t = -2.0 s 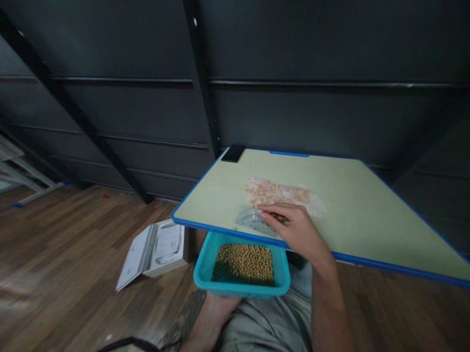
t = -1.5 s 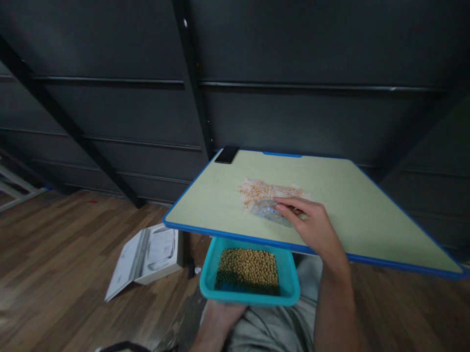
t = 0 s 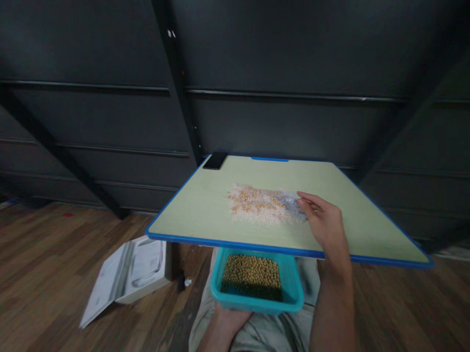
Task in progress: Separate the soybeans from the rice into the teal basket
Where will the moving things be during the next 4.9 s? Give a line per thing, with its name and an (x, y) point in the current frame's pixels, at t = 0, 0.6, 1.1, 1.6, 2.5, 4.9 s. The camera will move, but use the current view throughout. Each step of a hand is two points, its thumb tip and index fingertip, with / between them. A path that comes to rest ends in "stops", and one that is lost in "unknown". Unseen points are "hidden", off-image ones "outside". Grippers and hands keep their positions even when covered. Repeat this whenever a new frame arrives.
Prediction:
clear plastic protractor: (292, 205) (283, 208) (284, 209) (282, 214) (314, 232) (266, 226)
right hand: (300, 200)/(296, 195) (291, 205)/(287, 198) (293, 206)/(288, 198) (290, 210)/(285, 205) (324, 227)/(318, 223) (273, 220)/(268, 218)

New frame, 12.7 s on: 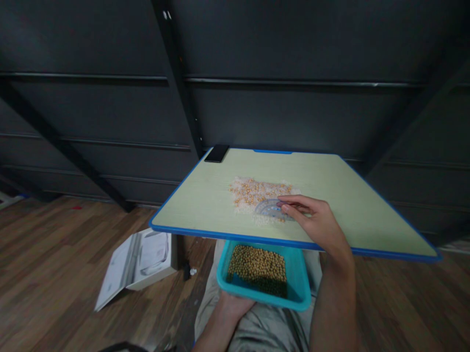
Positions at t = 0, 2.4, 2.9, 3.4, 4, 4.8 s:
clear plastic protractor: (273, 209) (270, 214) (269, 198) (287, 198) (277, 201) (275, 208)
right hand: (284, 207)/(277, 201) (281, 210)/(273, 206) (285, 197)/(278, 191) (298, 199)/(298, 195) (289, 201)/(285, 196) (286, 205)/(279, 201)

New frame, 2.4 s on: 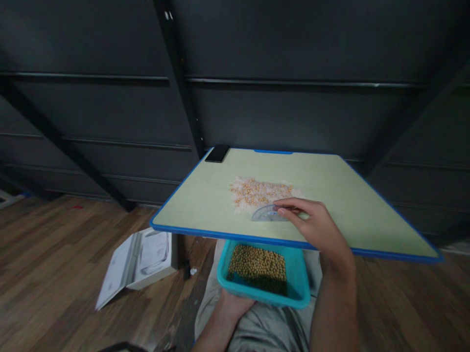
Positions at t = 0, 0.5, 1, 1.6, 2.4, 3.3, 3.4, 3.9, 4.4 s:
clear plastic protractor: (270, 214) (270, 198) (288, 198) (278, 201) (275, 208) (274, 206) (274, 206) (273, 213) (273, 213)
right hand: (282, 210)/(273, 207) (286, 198)/(278, 192) (299, 200)/(298, 196) (290, 201)/(285, 197) (286, 205)/(279, 201) (286, 203)/(279, 198) (286, 203)/(278, 198) (286, 208)/(278, 203) (284, 208)/(276, 204)

